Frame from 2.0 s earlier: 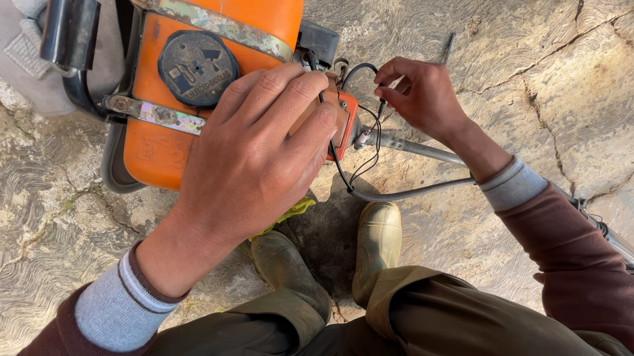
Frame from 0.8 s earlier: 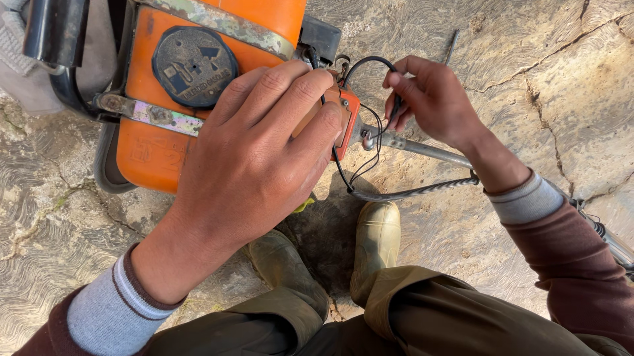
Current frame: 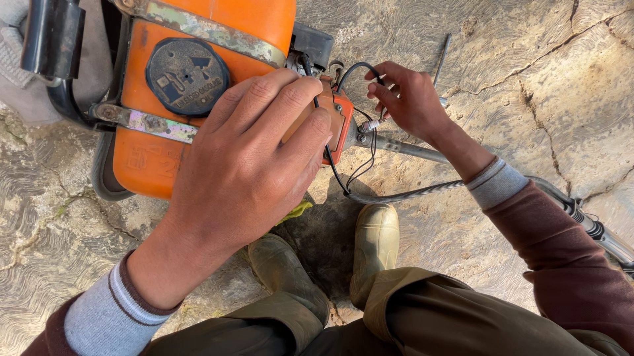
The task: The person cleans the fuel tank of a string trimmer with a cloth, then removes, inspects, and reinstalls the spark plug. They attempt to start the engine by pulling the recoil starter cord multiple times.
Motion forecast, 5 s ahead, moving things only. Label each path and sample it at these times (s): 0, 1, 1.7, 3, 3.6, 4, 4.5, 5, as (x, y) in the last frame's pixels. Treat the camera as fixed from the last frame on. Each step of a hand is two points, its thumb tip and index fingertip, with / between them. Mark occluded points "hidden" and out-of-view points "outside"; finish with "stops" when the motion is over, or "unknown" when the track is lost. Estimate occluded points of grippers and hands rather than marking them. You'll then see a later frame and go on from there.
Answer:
white ceramic spark plug: (371, 126) (366, 127) (362, 132) (385, 142) stops
black ignition cable: (365, 65) (373, 67) (369, 69) (397, 81) stops
left hand: (317, 141)/(317, 118) (318, 140)/(315, 122) (316, 140)/(314, 122) (272, 104)/(276, 83) (172, 43)/outside outside outside outside
right hand: (371, 87)/(369, 79) (372, 132)/(374, 103) (373, 129)/(367, 81) (384, 127)/(387, 109) (226, 247)/(209, 219) (187, 207)/(192, 184) (205, 157)/(213, 136) (254, 180)/(269, 161)

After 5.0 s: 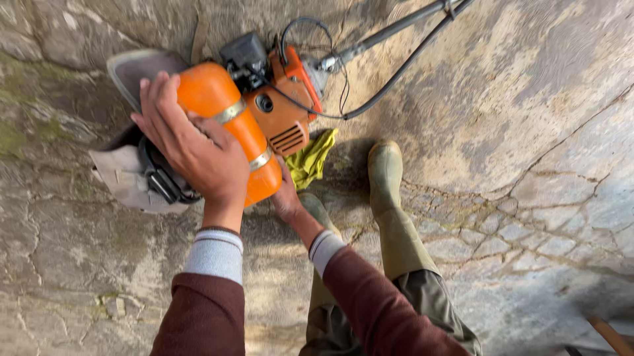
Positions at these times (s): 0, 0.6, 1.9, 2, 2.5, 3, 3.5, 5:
white ceramic spark plug: (328, 63) (328, 63) (328, 63) (328, 63) (323, 67) (317, 72) (312, 76) (315, 89)
black ignition cable: (303, 20) (303, 20) (303, 20) (303, 20) (303, 20) (297, 60) (282, 48) (289, 59)
recoil starter handle with cord: hidden (289, 181) (335, 305) (314, 232) hidden hidden hidden hidden
left hand: (197, 119)/(178, 77) (209, 127)/(183, 80) (206, 121)/(171, 77) (204, 124)/(170, 77) (200, 118)/(158, 72) (170, 121)/(143, 83) (259, 134)/(247, 129) (311, 122)/(288, 113)
right hand: (262, 171)/(263, 154) (301, 172)/(284, 168) (326, 309)/(335, 308) (307, 244)/(310, 229) (347, 149)/(345, 143) (305, 72)/(310, 69) (295, 57)/(294, 71) (312, 95)/(327, 97)

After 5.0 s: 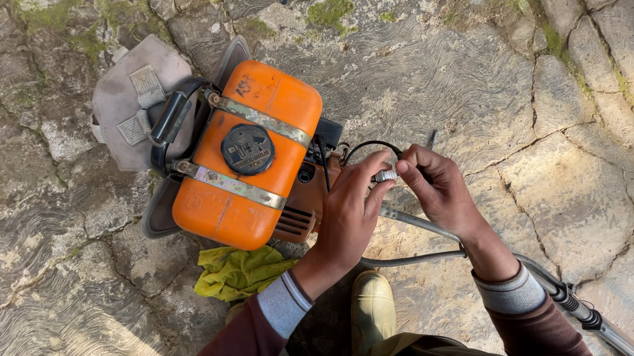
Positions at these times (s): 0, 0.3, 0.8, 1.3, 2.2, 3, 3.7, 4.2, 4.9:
white ceramic spark plug: (385, 176) (384, 173) (375, 175) (385, 179) (386, 178) (428, 169) (475, 188) (501, 190) (496, 185)
left hand: (390, 184)/(386, 152) (392, 183)/(380, 147) (387, 179)/(378, 148) (378, 166)/(393, 165) (377, 168)/(390, 161) (372, 163)/(378, 153) (365, 164)/(375, 172) (378, 160)/(386, 180) (370, 175)/(370, 186)
right hand: (398, 168)/(407, 183) (399, 165)/(404, 169) (400, 174)/(398, 172) (406, 176)/(401, 166) (400, 173)/(395, 162) (392, 175)/(386, 166) (382, 174)/(379, 167) (387, 172)/(383, 165) (399, 175)/(393, 166)

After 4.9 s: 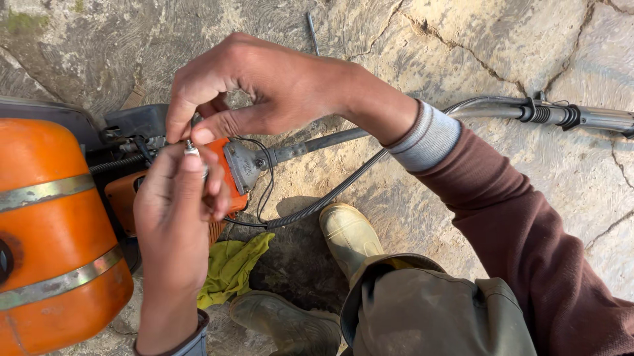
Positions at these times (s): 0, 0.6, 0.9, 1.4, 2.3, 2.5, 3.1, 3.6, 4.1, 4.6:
white ceramic spark plug: (194, 158) (191, 165) (211, 169) (212, 194) (135, 183) (104, 195) (196, 186) (161, 212) (185, 220) (106, 210)
black ignition cable: hidden (214, 120) (195, 114) (198, 108) (203, 98) (203, 98) (203, 98) (203, 98) (203, 98) hidden
left hand: (184, 162)/(209, 167) (212, 159)/(183, 157) (216, 176)/(219, 169) (202, 170)/(207, 214) (139, 185)/(139, 186) (117, 182)/(112, 184) (212, 187)/(186, 176) (178, 216)/(153, 211) (194, 232)/(147, 223) (178, 241)/(135, 230)
right hand: (198, 151)/(180, 144) (213, 158)/(200, 143) (230, 164)/(219, 155) (238, 176)/(242, 168) (297, 230)/(274, 201) (273, 184)/(269, 176) (263, 159)/(259, 149) (319, 238)/(307, 233) (219, 208)/(194, 200) (116, 206)/(100, 201)

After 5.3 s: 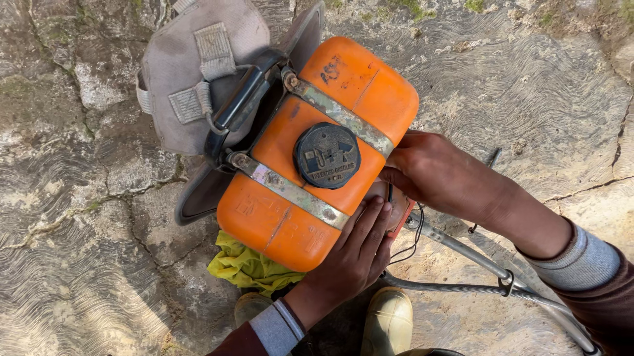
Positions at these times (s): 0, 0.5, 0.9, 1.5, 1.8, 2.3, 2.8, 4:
left hand: (388, 242)/(385, 209) (389, 240)/(384, 207) (389, 241)/(385, 207) (388, 241)/(381, 209) (389, 241)/(380, 226) (388, 241)/(383, 207) (388, 239)/(388, 205) (389, 243)/(388, 209)
right hand: (382, 183)/(363, 162) (387, 180)/(374, 165) (375, 181)/(371, 166) (378, 183)/(370, 166) (382, 183)/(361, 164) (387, 181)/(363, 166) (372, 175)/(373, 165) (400, 178)/(375, 161)

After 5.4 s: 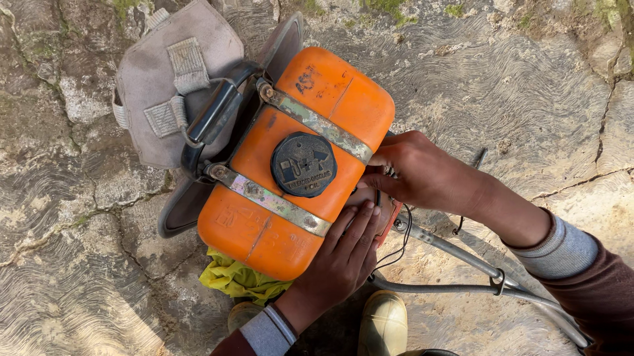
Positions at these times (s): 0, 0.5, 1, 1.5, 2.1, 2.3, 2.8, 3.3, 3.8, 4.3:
left hand: (377, 248)/(368, 233) (375, 246)/(373, 212) (373, 242)/(372, 209) (375, 245)/(374, 214) (374, 242)/(373, 208) stops
right hand: (364, 184)/(350, 168) (361, 180)/(363, 172) (354, 184)/(350, 169) (356, 184)/(346, 168) (351, 186)/(347, 167) (356, 181)/(349, 166) (351, 188)/(341, 169) (351, 187)/(341, 168) (351, 186)/(350, 167) (351, 180)/(352, 168)

